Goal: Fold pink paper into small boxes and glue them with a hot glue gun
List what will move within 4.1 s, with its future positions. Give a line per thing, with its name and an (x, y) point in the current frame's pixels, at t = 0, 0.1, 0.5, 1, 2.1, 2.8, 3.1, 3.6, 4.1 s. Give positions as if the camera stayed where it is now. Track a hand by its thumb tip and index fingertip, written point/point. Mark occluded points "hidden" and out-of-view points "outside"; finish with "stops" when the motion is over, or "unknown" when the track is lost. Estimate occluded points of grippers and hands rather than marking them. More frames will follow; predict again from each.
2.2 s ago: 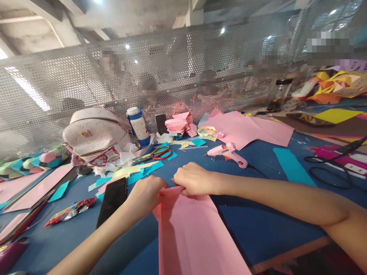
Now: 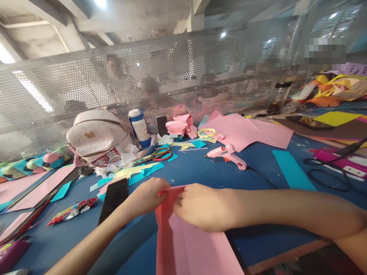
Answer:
folded pink paper box: (189, 241) (189, 240) (191, 242) (189, 238) (184, 233) (155, 191) (151, 149) (150, 145) (166, 149)
left hand: (164, 192)/(166, 200) (164, 191)/(166, 200) (166, 192)/(165, 202) (163, 193)/(165, 201) (169, 189)/(172, 194) (159, 160)/(161, 155) unknown

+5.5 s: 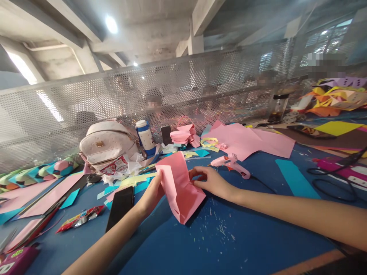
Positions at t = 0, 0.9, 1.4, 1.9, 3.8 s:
folded pink paper box: (179, 188) (177, 188) (179, 187) (171, 190) (175, 188)
left hand: (161, 168)/(180, 169) (160, 167)/(179, 167) (177, 178)/(173, 172) (172, 176)/(167, 176) (175, 179)/(172, 178)
right hand: (191, 182)/(189, 180) (183, 181)/(187, 178) (183, 181)/(180, 177) (179, 187)/(180, 183) (186, 179)/(194, 183)

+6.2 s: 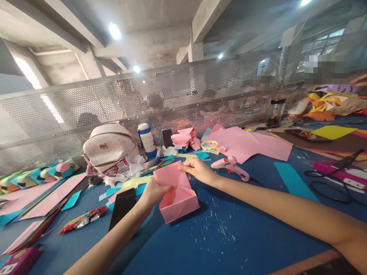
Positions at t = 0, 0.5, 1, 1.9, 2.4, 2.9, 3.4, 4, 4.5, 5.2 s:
folded pink paper box: (176, 192) (177, 193) (178, 194) (179, 181) (178, 166) (178, 171) (181, 167) (170, 166) (165, 172) (163, 175)
right hand: (176, 169)/(189, 175) (180, 160)/(191, 171) (184, 189)/(190, 188) (181, 176)/(185, 176) (181, 166)/(184, 167) (179, 172)/(179, 165) (182, 170)/(182, 175) (177, 174)/(178, 173) (176, 181)/(172, 177) (178, 178)/(177, 179)

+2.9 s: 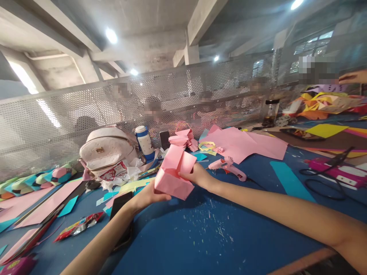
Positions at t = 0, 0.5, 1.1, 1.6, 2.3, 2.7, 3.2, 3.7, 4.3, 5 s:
folded pink paper box: (175, 173) (178, 169) (167, 168) (162, 174) (161, 177) (164, 176) (169, 185) (166, 185) (169, 190) (172, 194)
left hand: (172, 198)/(175, 177) (179, 189)/(167, 165) (174, 187)/(169, 194) (174, 181)/(173, 186) (173, 182)/(175, 181) (168, 180)/(172, 179) (167, 179)/(169, 181) (162, 175)/(165, 179) (164, 178)/(167, 182) (174, 194)/(175, 182)
right hand: (176, 174)/(176, 167) (180, 172)/(179, 176) (174, 176)/(176, 175) (173, 184)/(170, 179) (175, 180)/(174, 181) (176, 174)/(177, 178) (173, 181)/(173, 182) (175, 178)/(175, 180) (173, 183)/(174, 183) (173, 202)/(164, 178)

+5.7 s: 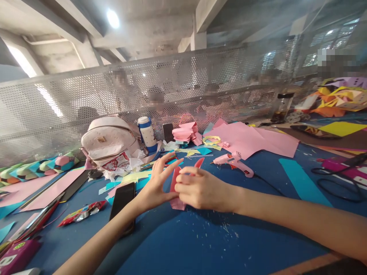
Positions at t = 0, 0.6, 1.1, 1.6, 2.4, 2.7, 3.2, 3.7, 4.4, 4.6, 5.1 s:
folded pink paper box: (179, 186) (174, 175) (174, 176) (183, 179) (176, 183) (179, 174) (173, 180) (175, 190) (178, 183) (179, 184) (174, 173)
left hand: (180, 184)/(183, 160) (178, 180)/(176, 166) (178, 183)/(178, 167) (178, 185)/(186, 170) (182, 182)/(179, 186) (177, 175)/(178, 178) (174, 175)/(179, 175) (171, 174)/(174, 175) (168, 171)/(168, 174) (169, 171)/(170, 172) (160, 163)/(158, 153)
right hand: (178, 194)/(182, 200) (180, 179)/(182, 178) (179, 179)/(182, 180) (180, 176)/(183, 178) (179, 181)/(179, 178) (182, 176)/(186, 171) (184, 175)/(170, 167) (178, 185)/(171, 180) (179, 185)/(174, 170) (180, 185)/(177, 171) (184, 165)/(182, 161)

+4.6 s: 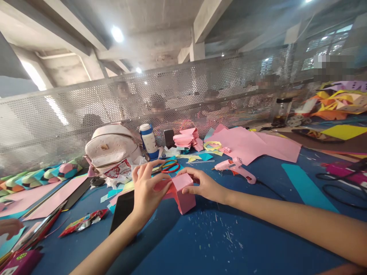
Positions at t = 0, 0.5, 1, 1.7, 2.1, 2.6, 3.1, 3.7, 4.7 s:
folded pink paper box: (179, 191) (175, 180) (172, 178) (167, 182) (168, 188) (170, 191) stops
pink hot glue gun: (235, 167) (235, 167) (235, 167) (235, 167) (235, 167) (234, 167) (219, 166) (211, 171) (209, 168)
left hand: (170, 178)/(171, 180) (161, 170)/(159, 160) (178, 182)/(172, 173) (168, 176)/(165, 173) (171, 181)/(165, 176) (173, 184)/(169, 181) (173, 184)/(169, 183) (173, 184)/(169, 182) (173, 184)/(170, 187)
right hand: (180, 193)/(177, 178) (185, 172)/(182, 167) (188, 170)/(185, 165) (183, 190)/(181, 168) (214, 198)/(211, 202) (237, 176)/(235, 173) (224, 174)/(224, 185) (210, 176)/(217, 187) (210, 175)/(224, 187)

